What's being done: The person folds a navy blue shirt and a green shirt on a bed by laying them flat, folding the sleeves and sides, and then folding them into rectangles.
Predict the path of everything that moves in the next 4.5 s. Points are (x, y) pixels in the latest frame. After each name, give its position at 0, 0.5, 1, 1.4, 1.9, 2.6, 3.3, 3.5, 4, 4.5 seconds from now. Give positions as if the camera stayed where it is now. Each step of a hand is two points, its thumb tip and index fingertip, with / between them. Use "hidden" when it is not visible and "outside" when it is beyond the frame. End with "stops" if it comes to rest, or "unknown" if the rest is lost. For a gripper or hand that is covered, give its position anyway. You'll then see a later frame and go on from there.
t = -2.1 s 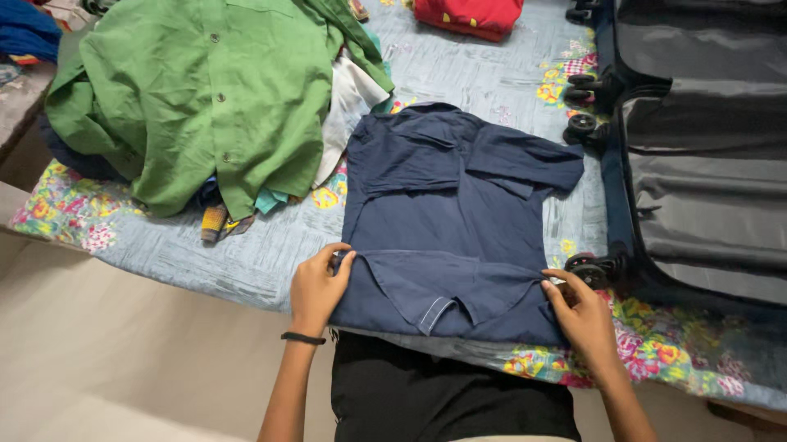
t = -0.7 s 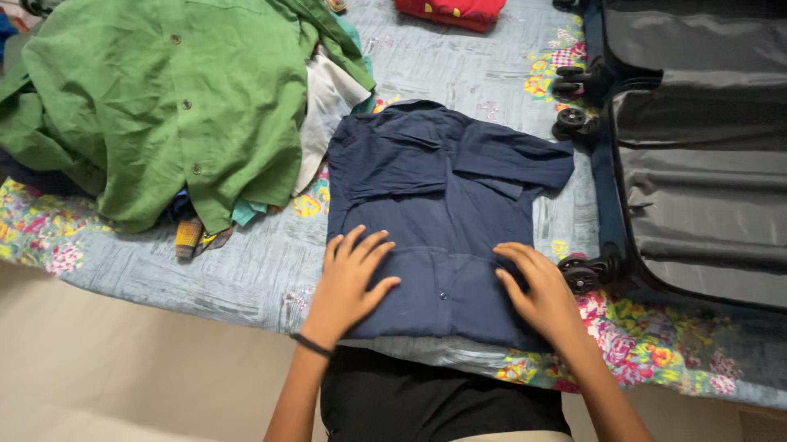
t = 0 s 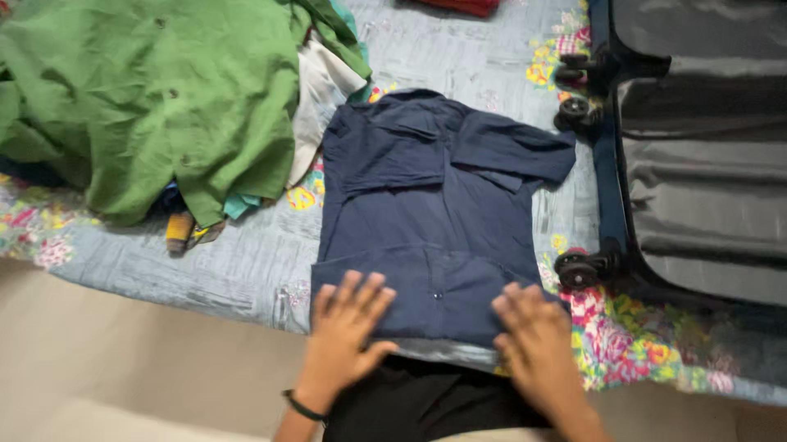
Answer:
navy blue shirt: (433, 219) (442, 232) (445, 264) (451, 239) (448, 225) (443, 226) (449, 229) (440, 231) stops
left hand: (394, 342)/(383, 288) (331, 345)/(350, 310) (326, 379)/(326, 367) (326, 266)/(329, 264) (339, 223)/(333, 221) (369, 310)/(355, 261) (491, 186)/(469, 164) (478, 184)/(468, 167) (450, 176)/(445, 159) (437, 171)/(427, 159)
right hand: (504, 341)/(507, 301) (540, 361)/(534, 329) (598, 379)/(583, 360) (579, 277)/(578, 263) (542, 225)/(543, 212) (501, 299)/(507, 259) (507, 206)/(508, 199) (504, 206)/(503, 197) (488, 222)/(495, 195) (478, 220)/(486, 192)

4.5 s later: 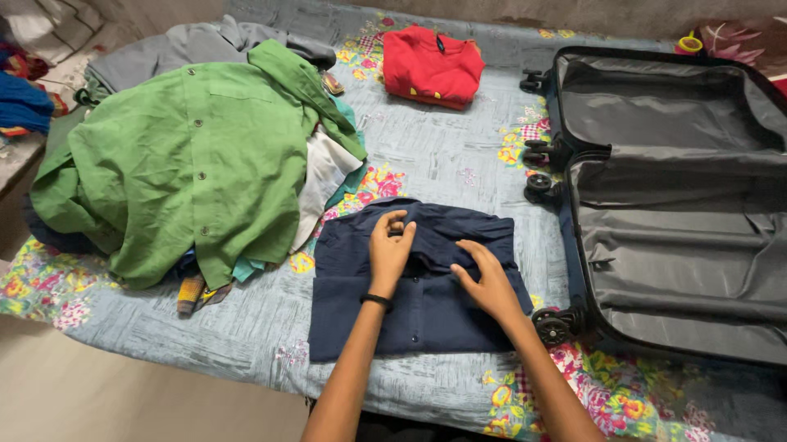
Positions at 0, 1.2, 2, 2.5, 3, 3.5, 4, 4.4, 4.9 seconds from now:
navy blue shirt: (418, 279) (417, 280) (417, 313) (401, 294) (408, 298) (409, 295) (420, 285) (416, 271) (417, 253)
left hand: (415, 224)/(406, 214) (393, 360)/(389, 308) (322, 386)/(316, 376) (312, 267)/(304, 272) (358, 288)/(334, 263) (385, 308)/(370, 274) (422, 269)/(406, 247) (413, 230)/(410, 237) (403, 287)/(370, 246)
right hand: (454, 268)/(460, 242) (464, 352)/(461, 313) (544, 366)/(538, 351) (479, 240)/(480, 236) (453, 275)/(456, 255) (449, 299)/(446, 272) (448, 319)/(432, 323) (444, 277)/(437, 285) (465, 271)/(465, 276)

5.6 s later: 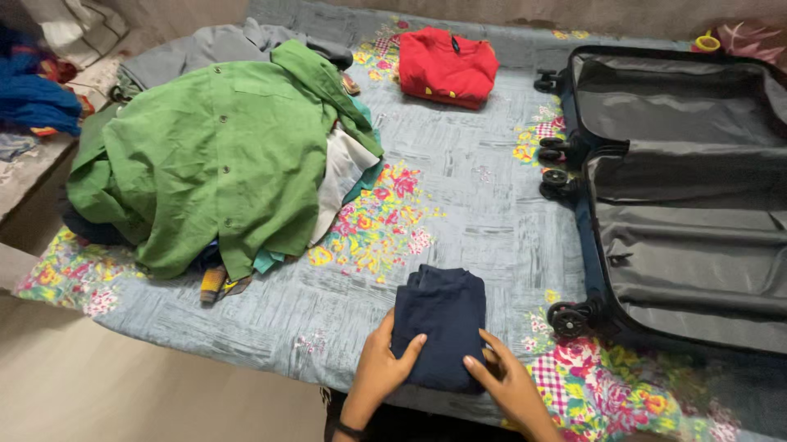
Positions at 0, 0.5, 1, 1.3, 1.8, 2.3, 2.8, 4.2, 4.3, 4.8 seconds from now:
navy blue shirt: (441, 329) (453, 319) (450, 326) (454, 320) (461, 324) (494, 234) (519, 78) (499, 94) stops
left hand: (422, 336)/(406, 303) (421, 308)/(408, 290) (416, 318)/(401, 297) (455, 340)/(447, 306) (453, 339)/(441, 298) (428, 219)/(414, 195) (439, 198)/(426, 169) (409, 238)/(404, 211) (388, 264)/(382, 237) (333, 310)/(327, 280)
right hand: (472, 367)/(484, 338) (478, 349)/(489, 327) (476, 353)/(492, 334) (478, 362)/(499, 322) (472, 354)/(475, 324) (531, 250)/(529, 227) (537, 80)/(544, 67) (434, 263)/(437, 236) (429, 288)/(429, 257) (398, 311)/(396, 298)

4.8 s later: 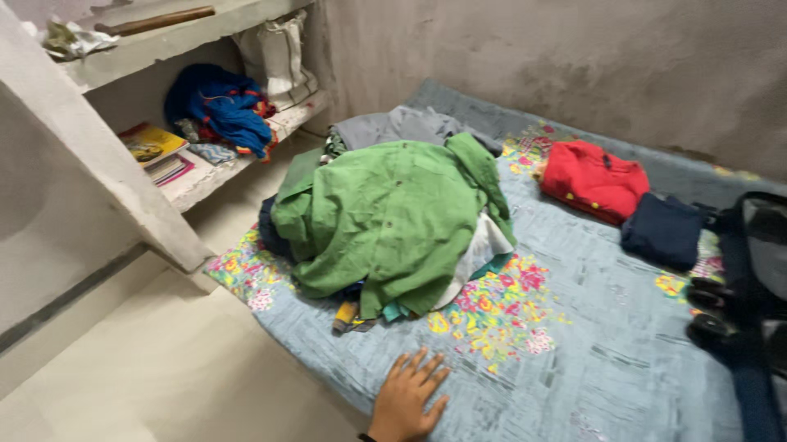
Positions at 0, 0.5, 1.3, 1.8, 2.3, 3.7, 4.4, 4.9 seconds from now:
green button-up shirt: (387, 221) (382, 220) (421, 321) (456, 423) (465, 434) (702, 227) (608, 373) (608, 385)
left hand: (446, 400)/(447, 366) (435, 386)/(436, 364) (372, 364)/(375, 356) (394, 381)/(375, 348) (406, 366)/(394, 348) (580, 162)/(571, 149) (479, 373)/(472, 359) outside/(439, 409)
right hand: (494, 422)/(491, 404) (454, 183)/(456, 183) (589, 394)/(593, 401) (516, 372)/(522, 336) (577, 367)/(577, 351) outside outside outside

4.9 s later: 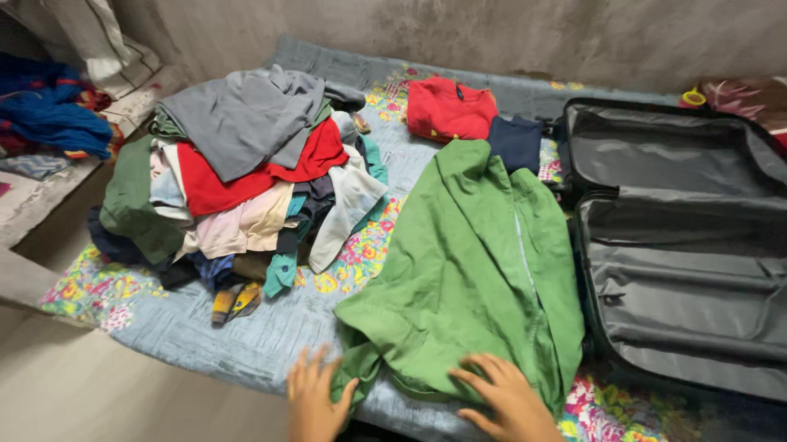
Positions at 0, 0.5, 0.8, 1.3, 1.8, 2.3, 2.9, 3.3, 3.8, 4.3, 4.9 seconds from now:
green button-up shirt: (467, 280) (455, 292) (453, 297) (452, 302) (450, 298) (458, 299) (458, 299) (458, 299) (474, 262) (459, 246) (460, 249)
left hand: (356, 382)/(330, 348) (149, 340)/(141, 324) (260, 344)/(242, 314) (295, 336)/(290, 333) (370, 387)/(356, 375) (417, 344)/(407, 310) (415, 346)/(404, 317) (393, 237)/(391, 229) (434, 172)/(430, 166) (416, 145)/(421, 147) (397, 134)/(389, 127)
right hand: (463, 408)/(456, 375) (476, 418)/(464, 400) (465, 441)/(457, 422) (482, 412)/(465, 396) (481, 393)/(480, 354) (464, 354)/(465, 322) (467, 359)/(468, 329) (485, 255)/(489, 242) (503, 172)/(523, 161) (524, 166)/(524, 165) (525, 163)/(527, 159)

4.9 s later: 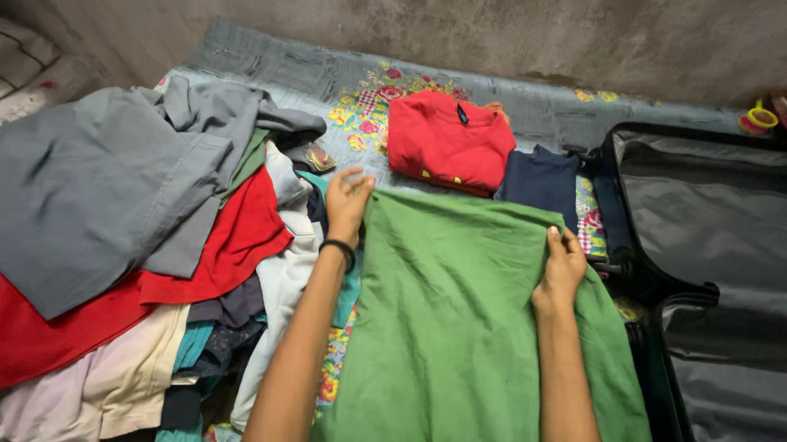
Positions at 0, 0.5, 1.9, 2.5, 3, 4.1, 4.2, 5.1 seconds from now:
green button-up shirt: (461, 344) (452, 346) (458, 358) (445, 404) (445, 404) (445, 404) (445, 404) (414, 390)
left hand: (373, 183)/(362, 171) (366, 178)/(363, 171) (381, 193)/(358, 168) (414, 416)/(406, 355) outside/(338, 441) outside outside (558, 301)/(547, 291)
right hand: (553, 232)/(554, 225) (549, 238)/(562, 227) (429, 288)/(440, 250) (420, 320)/(428, 281) outside outside outside outside

